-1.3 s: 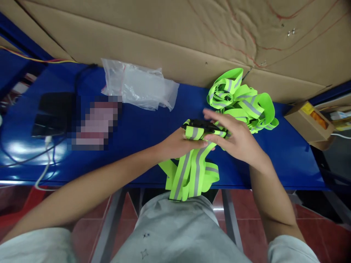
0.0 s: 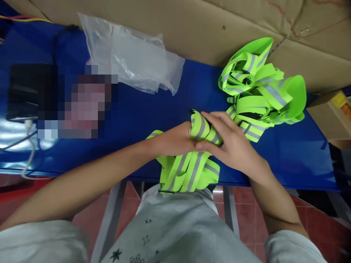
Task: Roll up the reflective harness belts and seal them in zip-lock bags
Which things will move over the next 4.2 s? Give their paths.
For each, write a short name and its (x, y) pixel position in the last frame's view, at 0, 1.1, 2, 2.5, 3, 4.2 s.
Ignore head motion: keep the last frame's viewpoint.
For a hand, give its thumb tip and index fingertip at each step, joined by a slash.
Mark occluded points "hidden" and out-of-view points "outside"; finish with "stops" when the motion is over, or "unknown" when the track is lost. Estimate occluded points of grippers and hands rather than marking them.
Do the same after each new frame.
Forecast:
neon green reflective harness belt: (195, 152) (204, 152) (208, 144) (196, 151) (205, 146) (287, 114)
left hand: (214, 152)/(213, 146) (214, 153)/(211, 154) (222, 160)/(218, 164) (216, 153)/(218, 158) (218, 164)/(222, 161) (213, 138)/(207, 131)
right hand: (200, 141)/(199, 116) (203, 156)/(197, 118) (224, 118)/(215, 129) (196, 143)/(195, 120) (213, 123)/(216, 127) outside/(313, 64)

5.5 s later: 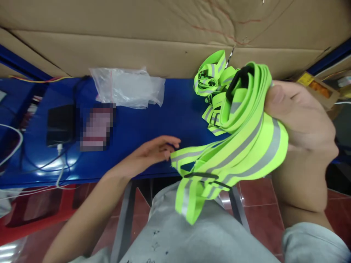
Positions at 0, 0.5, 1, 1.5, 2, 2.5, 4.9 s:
neon green reflective harness belt: (241, 135) (195, 134) (190, 144) (184, 135) (186, 132) (179, 138) (208, 96)
left hand: (169, 155)/(177, 145) (215, 174)/(227, 159) (201, 148)/(213, 151) (192, 140)/(203, 138) (196, 152)/(202, 147) (191, 151)/(192, 149) (201, 146)/(200, 145)
right hand: (257, 90)/(236, 103) (180, 117)/(186, 108) (183, 115)/(188, 122) (178, 126)/(176, 111) (183, 109)/(187, 122) (174, 147)/(173, 121) (203, 107)/(201, 93)

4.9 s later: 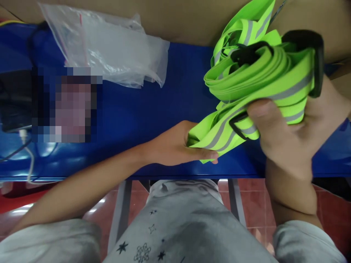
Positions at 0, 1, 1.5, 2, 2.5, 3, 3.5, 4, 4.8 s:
neon green reflective harness belt: (258, 84) (201, 128) (212, 112) (202, 124) (203, 106) (179, 119) (117, 162) (153, 195) (170, 173)
clear zip-lock bag: hidden hidden hidden hidden hidden hidden (126, 55) (162, 102) (159, 111)
left hand: (221, 160)/(217, 156) (208, 153)/(208, 149) (211, 145)/(204, 145) (206, 126)/(207, 99) (212, 140)/(214, 90) (193, 132)/(186, 102) (116, 168)/(112, 144) (153, 209)/(158, 171) (178, 182)/(173, 150)
right hand: (248, 106)/(248, 76) (211, 108)/(194, 110) (202, 118)/(203, 110) (186, 150)/(195, 115) (209, 117)/(202, 94) (189, 118)/(186, 96) (144, 69)/(138, 70) (184, 145)/(179, 127) (183, 148)/(181, 151)

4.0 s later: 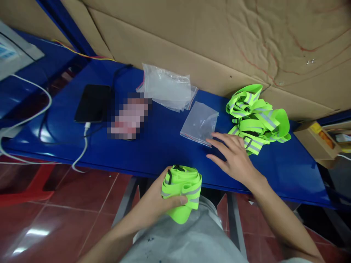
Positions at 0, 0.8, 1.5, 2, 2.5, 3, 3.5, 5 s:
neon green reflective harness belt: (183, 190) (198, 173) (199, 179) (198, 177) (204, 180) (202, 175) (205, 176) (204, 164)
clear zip-lock bag: (200, 123) (208, 128) (215, 140) (214, 137) (223, 144) (219, 146) (215, 146) (211, 133)
left hand: (187, 198)/(184, 173) (209, 176)/(197, 158) (212, 186)/(206, 167) (207, 186)/(193, 154) (211, 194)/(202, 151) (217, 183)/(201, 162) (213, 186)/(202, 168) (218, 175)/(195, 136)
right hand: (208, 154)/(207, 141) (213, 153)/(211, 156) (219, 166)/(218, 168) (219, 169)/(217, 168) (220, 168)/(216, 170) (218, 171)/(217, 167) (217, 167)/(213, 166) (219, 170)/(220, 163)

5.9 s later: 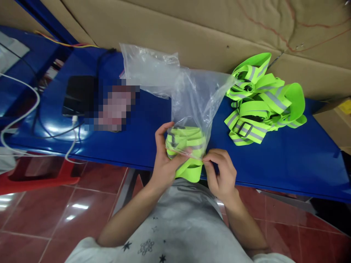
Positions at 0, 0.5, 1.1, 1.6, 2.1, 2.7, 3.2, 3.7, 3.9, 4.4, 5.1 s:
neon green reflective harness belt: (186, 150) (198, 143) (200, 139) (183, 141) (177, 138) (179, 131) (189, 146) (189, 146) (184, 142) (186, 146) (211, 129)
clear zip-lock bag: (196, 111) (186, 95) (179, 103) (132, 114) (151, 121) (166, 118) (180, 137) (176, 135) (172, 132) (177, 138) (218, 132)
left hand: (193, 149)/(174, 125) (176, 157)/(176, 135) (191, 148)/(193, 137) (188, 149)/(180, 125) (196, 152)/(190, 131) (195, 144)/(194, 136) (179, 178)/(185, 166) (191, 157)/(191, 147) (183, 149)/(192, 145) (193, 172)/(200, 133) (231, 147)/(230, 120)
right hand: (207, 161)/(202, 160) (200, 157)/(205, 143) (203, 147)/(206, 140) (185, 153)/(202, 140) (195, 147)/(198, 143) (188, 149)/(196, 149) (203, 163)/(196, 164) (206, 163)/(196, 155) (202, 162)/(192, 155) (203, 146)/(196, 139) (237, 125)/(223, 115)

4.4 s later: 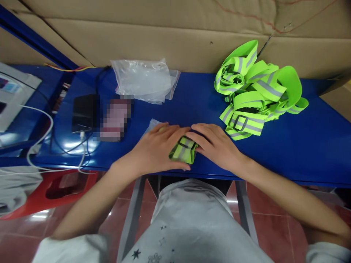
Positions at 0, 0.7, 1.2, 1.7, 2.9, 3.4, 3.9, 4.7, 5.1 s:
neon green reflective harness belt: (181, 148) (195, 128) (194, 138) (192, 132) (187, 142) (189, 146) (189, 147) (188, 152) (190, 145)
clear zip-lock bag: (171, 140) (203, 130) (194, 133) (192, 128) (186, 137) (188, 142) (187, 144) (186, 149) (189, 143)
left hand: (191, 172)/(193, 133) (212, 144)/(216, 116) (196, 114)/(200, 113) (182, 104)/(197, 105) (190, 115)/(198, 117) (196, 121)/(203, 123) (194, 121)/(191, 126) (195, 125)/(194, 129) (192, 118)/(198, 125)
right hand: (198, 145)/(189, 140) (218, 121)/(208, 113) (207, 118)/(207, 111) (211, 111)/(215, 117) (205, 117)/(210, 122) (203, 124)/(207, 126) (201, 125)/(205, 127) (197, 128)/(199, 131) (202, 123)/(204, 123)

